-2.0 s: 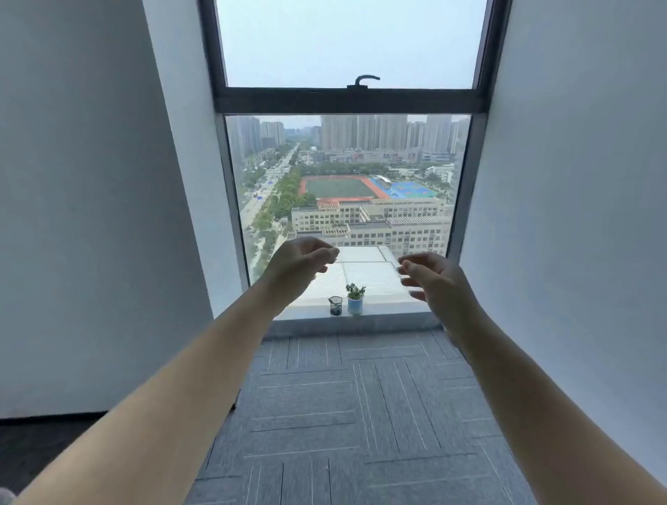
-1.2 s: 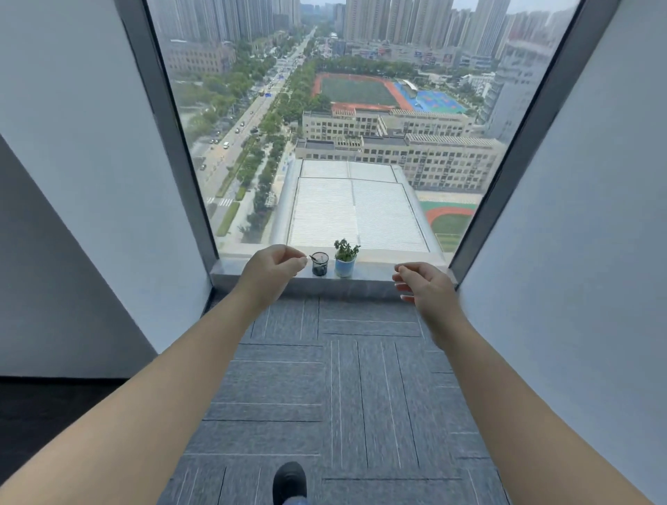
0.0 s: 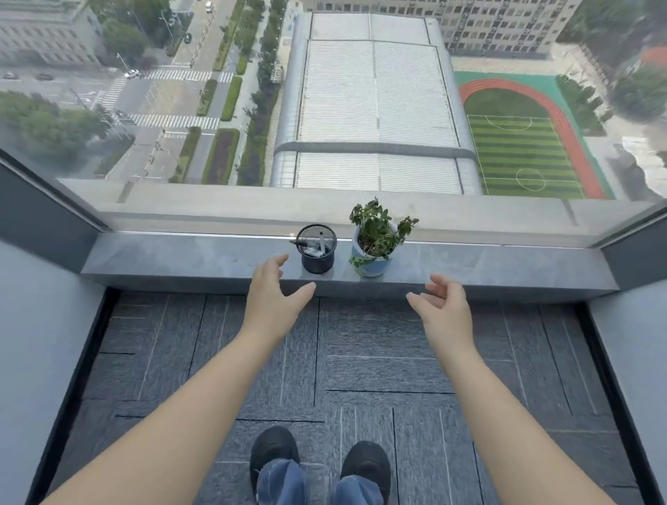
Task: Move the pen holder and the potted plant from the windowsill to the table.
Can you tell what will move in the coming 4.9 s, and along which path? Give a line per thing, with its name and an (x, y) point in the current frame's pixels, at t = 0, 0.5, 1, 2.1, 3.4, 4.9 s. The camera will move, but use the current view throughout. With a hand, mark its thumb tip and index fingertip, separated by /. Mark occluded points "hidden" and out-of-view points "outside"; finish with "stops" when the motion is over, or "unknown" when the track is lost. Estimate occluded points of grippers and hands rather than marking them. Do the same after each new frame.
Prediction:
black mesh pen holder: (317, 249) (317, 249) (315, 245) (30, 100) hidden hidden
plant in blue pot: (373, 247) (373, 247) (373, 242) outside hidden hidden
left hand: (311, 280)/(289, 250) (329, 267)/(296, 241) (331, 258)/(308, 236) (102, 105)/(36, 84) unknown
right hand: (408, 291)/(424, 270) (356, 265)/(400, 248) (354, 258)/(387, 245) (211, 69)/(381, 4) unknown

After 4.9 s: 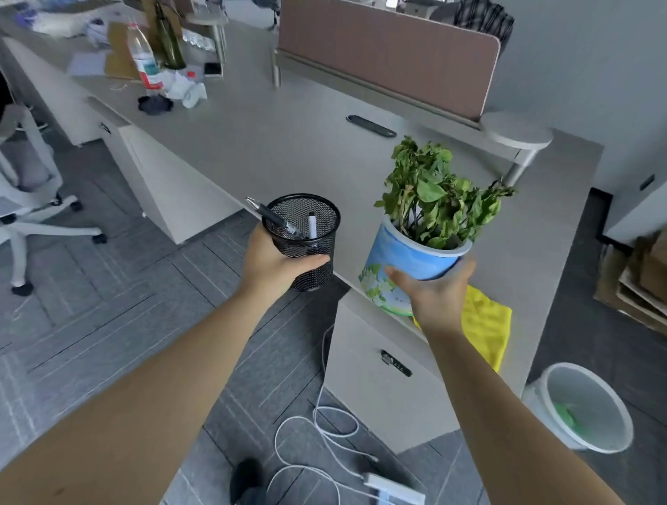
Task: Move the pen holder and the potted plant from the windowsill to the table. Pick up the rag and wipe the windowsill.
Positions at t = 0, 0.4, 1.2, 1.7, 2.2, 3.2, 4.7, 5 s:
black mesh pen holder: (303, 239) (316, 190) (320, 189) (320, 189) (320, 189) hidden hidden hidden
plant in blue pot: (422, 243) (387, 198) (382, 195) (382, 195) (382, 195) hidden hidden hidden
left hand: (331, 260)/(309, 222) (330, 206)/(321, 188) (317, 213)/(302, 204) (403, 277)/(396, 273) (453, 304)/(446, 307) unknown
right hand: (382, 268)/(440, 247) (362, 213)/(404, 205) (378, 222)/(408, 218) (475, 317)/(491, 314) (488, 322)/(492, 333) unknown

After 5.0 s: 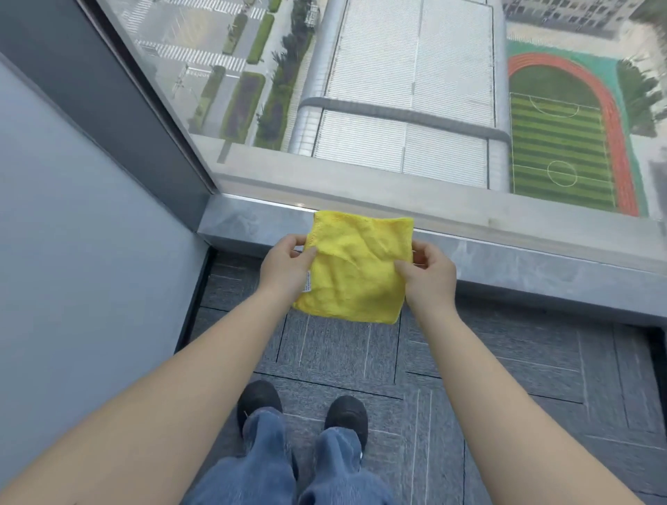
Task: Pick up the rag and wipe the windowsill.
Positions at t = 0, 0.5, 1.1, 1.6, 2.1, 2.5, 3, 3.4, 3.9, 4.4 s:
yellow rag: (356, 267) (346, 243) (347, 241) (330, 245) (311, 233) (293, 239) (265, 224) (259, 234) (231, 217) (251, 235)
left hand: (315, 246)/(316, 241) (326, 229)/(325, 229) (293, 237)/(292, 229) (279, 239)/(277, 230) (244, 236)/(240, 224) (225, 240)/(221, 223) (212, 242)/(208, 227) (211, 239)/(205, 228) (200, 236)/(195, 227) (208, 239)/(204, 224)
right hand: (397, 264)/(397, 241) (368, 242)/(371, 230) (321, 240)/(335, 219) (314, 245)/(312, 224) (285, 227)/(307, 210) (274, 237)/(273, 219) (240, 220)/(251, 201) (237, 237)/(238, 215) (206, 219)/(210, 198) (231, 243)/(222, 225)

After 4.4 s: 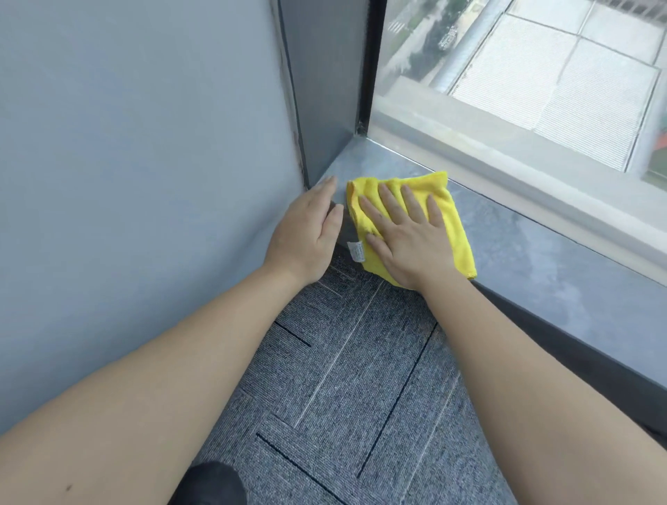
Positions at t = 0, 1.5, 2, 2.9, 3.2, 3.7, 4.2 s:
yellow rag: (410, 228) (465, 236) (576, 303) (618, 332) (650, 339) outside outside
left hand: (340, 207)/(334, 177) (399, 214)/(399, 193) (464, 241)/(462, 214) (547, 298)/(525, 258) (560, 311)/(534, 286) (625, 336)/(577, 290) (648, 352)/(595, 295)
right hand: (366, 230)/(361, 192) (421, 211)/(448, 183) (526, 279)/(562, 248) (569, 308)/(608, 279) (612, 295)/(665, 288) outside/(652, 316) outside

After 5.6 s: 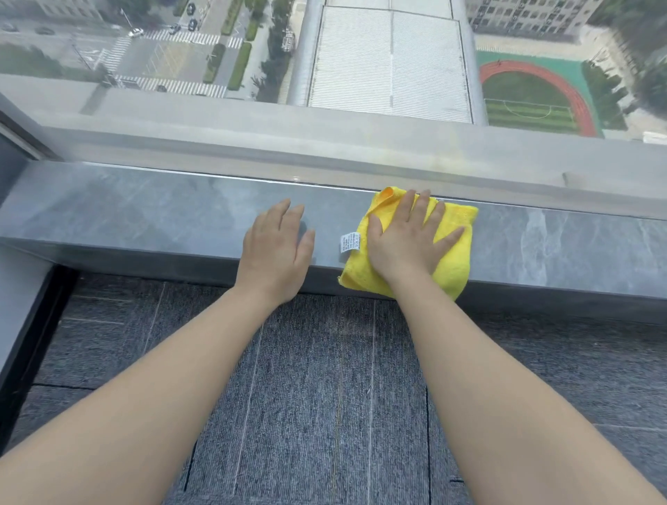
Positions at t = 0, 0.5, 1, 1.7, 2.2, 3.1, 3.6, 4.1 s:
yellow rag: (411, 243) (422, 249) (492, 245) (439, 286) (544, 255) (644, 275) (596, 254) (646, 295)
left hand: (312, 229)/(297, 205) (361, 236)/(337, 213) (401, 238)/(377, 215) (375, 228)/(365, 205) (414, 228)/(397, 207) (521, 240)/(492, 221) (502, 244)/(466, 221) (560, 257)/(523, 227)
right hand: (377, 214)/(414, 189) (389, 252)/(390, 215) (445, 223)/(501, 206) (437, 272)/(430, 260) (514, 240)/(547, 223) outside/(618, 264) (560, 234)/(600, 211) (632, 297)/(596, 250)

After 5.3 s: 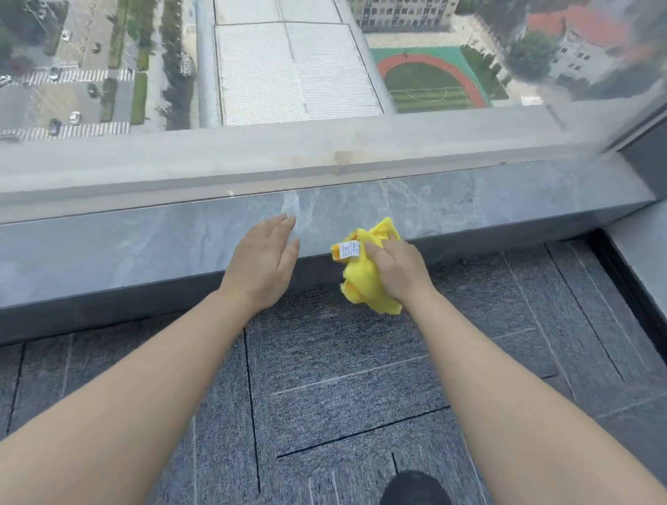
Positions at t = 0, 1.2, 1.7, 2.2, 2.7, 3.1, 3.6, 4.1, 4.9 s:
yellow rag: (370, 267) (447, 205) (491, 211) (469, 211) (518, 200) (505, 201) (577, 193) (544, 198) (602, 191)
left hand: (298, 238)/(293, 217) (389, 205)/(371, 198) (406, 202)/(386, 192) (431, 201)/(408, 189) (468, 199)/(445, 187) (487, 188)/(450, 183) (518, 184)/(482, 178) (511, 185)/(475, 181) (539, 180)/(496, 173)
right hand: (363, 235)/(357, 268) (423, 189)/(451, 169) (470, 203)/(468, 181) (443, 210)/(430, 184) (495, 193)/(519, 169) (481, 191)/(484, 167) (556, 183)/(592, 167) (520, 187)/(521, 163) (599, 172)/(610, 166)

